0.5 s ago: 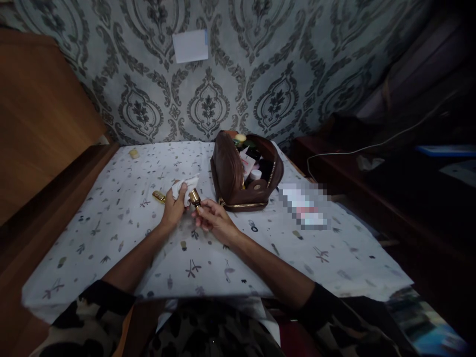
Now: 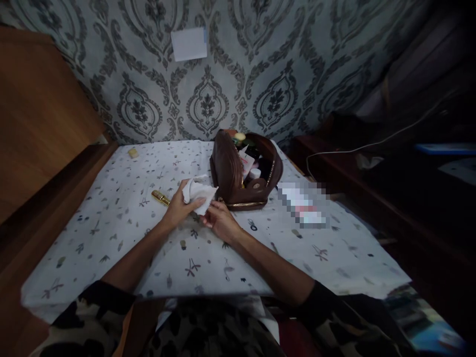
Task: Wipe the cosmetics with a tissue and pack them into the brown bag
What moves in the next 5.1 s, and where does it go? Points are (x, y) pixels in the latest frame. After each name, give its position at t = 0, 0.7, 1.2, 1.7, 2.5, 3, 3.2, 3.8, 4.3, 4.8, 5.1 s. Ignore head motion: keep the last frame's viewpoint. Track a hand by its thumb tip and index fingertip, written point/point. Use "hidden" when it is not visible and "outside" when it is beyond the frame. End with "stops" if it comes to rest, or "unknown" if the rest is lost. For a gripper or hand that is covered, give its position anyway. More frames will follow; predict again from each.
white tissue: (199, 193) (182, 189) (194, 190) (190, 187) (185, 182) (200, 192) (198, 195) (195, 188) (244, 208) (251, 209) (250, 205)
gold and black cosmetic tube: (196, 198) (198, 197) (204, 210) (199, 197) (196, 202) (202, 200) (204, 200) (212, 197) (296, 175) (280, 169) (274, 166)
left hand: (205, 199)/(197, 182) (190, 184)/(187, 191) (200, 192)/(196, 190) unknown

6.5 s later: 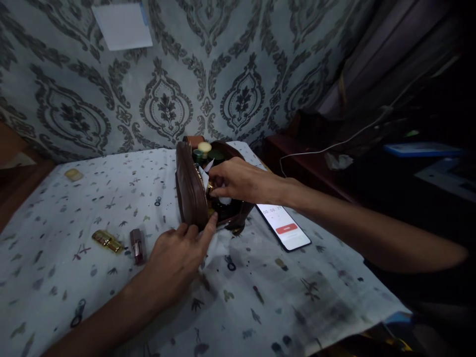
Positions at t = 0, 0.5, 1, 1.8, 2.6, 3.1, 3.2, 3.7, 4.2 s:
white tissue: (145, 236) (104, 229) (110, 234) (113, 235) (113, 244) (112, 246) (108, 244) (118, 245) (118, 250)
shiny gold cosmetic tube: (109, 242) (109, 242) (109, 242) (146, 244) (142, 251) (142, 249) (140, 249) (148, 246) (145, 246)
left hand: (187, 248)/(215, 215) (107, 232)/(111, 226) (114, 239)/(109, 243) (122, 236)/(116, 237) (120, 245)/(126, 225) (124, 242)/(128, 238) (116, 239)/(120, 229) (128, 243)/(137, 223) (130, 244)/(131, 243)
right hand: (213, 192)/(215, 192) (207, 232)/(198, 233) (127, 289)/(122, 292) (130, 267)/(131, 269) (131, 269)/(143, 258) (127, 275)/(140, 263) (126, 276)/(141, 257) (128, 275)/(141, 257) (131, 268)/(137, 258)

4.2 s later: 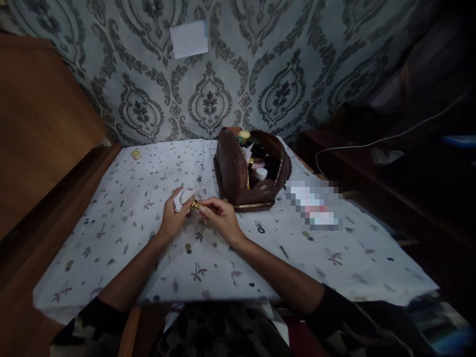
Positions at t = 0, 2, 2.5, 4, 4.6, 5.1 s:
white tissue: (184, 198) hidden (194, 197) (192, 204) (182, 197) (191, 205)
shiny gold cosmetic tube: (196, 204) (193, 209) (198, 206) (203, 210) (196, 220) (209, 209)
right hand: (198, 207)/(197, 206) (191, 218)/(192, 205) (196, 210)/(198, 206) (198, 213)/(202, 217) (188, 229)/(193, 223) (200, 213)/(202, 205)

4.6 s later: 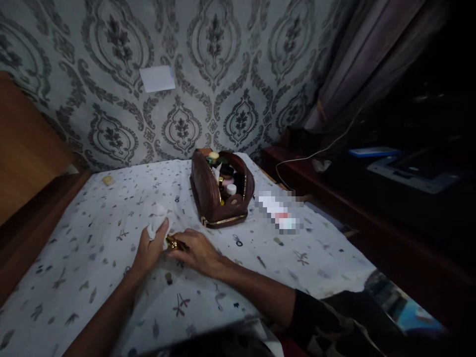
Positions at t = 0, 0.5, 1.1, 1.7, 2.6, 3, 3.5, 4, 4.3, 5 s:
white tissue: (158, 221) (167, 229) (169, 229) (231, 224) (235, 217) (235, 218) (232, 227) (228, 234) stops
shiny gold cosmetic tube: (176, 243) (187, 230) (195, 223) (257, 175) (240, 176) (233, 180) (227, 185) hidden hidden hidden
left hand: (167, 219)/(169, 223) (175, 218)/(178, 218) (177, 222)/(176, 222) (220, 224)/(233, 199) (215, 224)/(232, 191) (214, 224)/(233, 192) (211, 230)/(232, 201) (210, 231)/(224, 216) (209, 232)/(222, 220) (206, 233)/(220, 221)
right hand: (167, 255)/(172, 248) (176, 236)/(178, 227) (189, 226)/(191, 215) (254, 177)/(258, 175) (235, 181)/(236, 177) (229, 188)/(233, 188) (229, 189)/(232, 191) (221, 195)/(214, 190) (219, 195)/(213, 190) (220, 193)/(215, 185)

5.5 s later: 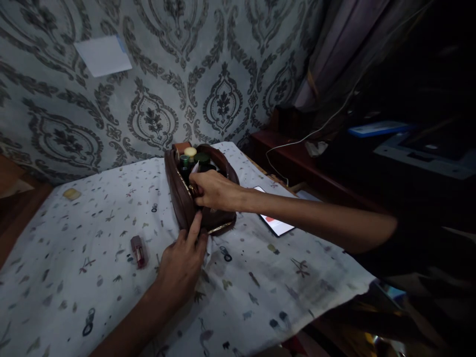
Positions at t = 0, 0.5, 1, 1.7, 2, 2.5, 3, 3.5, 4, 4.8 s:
white tissue: (208, 250) (185, 254) (159, 258) (141, 246) (143, 246) (145, 241) (128, 237) (141, 246) (129, 241) (128, 266)
dark red lip gloss: (138, 252) (138, 252) hidden hidden hidden (159, 251) (149, 265) (161, 251) (150, 257) (145, 259)
left hand: (185, 254)/(203, 233) (183, 254)/(202, 233) (146, 264)/(157, 241) (142, 250)/(143, 242) (143, 252)/(144, 253) (151, 249)/(155, 239) (136, 240)/(143, 241) (137, 259)/(154, 231) (124, 242)/(145, 240) (133, 249)/(139, 254)
right hand: (200, 198)/(194, 194) (200, 196)/(194, 191) (206, 206)/(202, 202) (218, 239)/(211, 243) (204, 258)/(196, 261) (135, 279)/(150, 266) (133, 292)/(140, 286) (143, 269)/(153, 252) (135, 288)/(139, 271) (135, 299)/(144, 270)

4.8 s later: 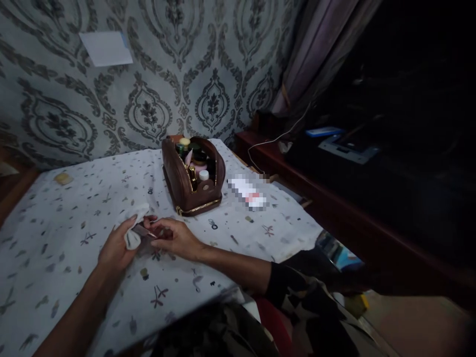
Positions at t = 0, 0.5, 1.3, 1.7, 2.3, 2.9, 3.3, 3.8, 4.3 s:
white tissue: (135, 227) (147, 225) (141, 223) (140, 223) (133, 217) (132, 222) (144, 222) stops
dark red lip gloss: (144, 231) (166, 225) (160, 220) (156, 224) (153, 226) (151, 229) (158, 228) (154, 231) (155, 232)
left hand: (140, 214)/(144, 220) (157, 226)/(158, 219) (148, 220)/(146, 213) (148, 218)/(147, 211) (140, 214)/(143, 207) (139, 213)/(144, 210) (151, 220)/(149, 208) (147, 217)/(149, 210) (147, 217)/(148, 209)
right hand: (144, 247)/(148, 232) (148, 238)/(159, 222) (154, 227)/(155, 220) (152, 232)/(149, 220) (154, 225)/(161, 226) (152, 227)/(158, 226) (151, 233)/(157, 226) (152, 229)/(152, 226) (152, 230)/(151, 227)

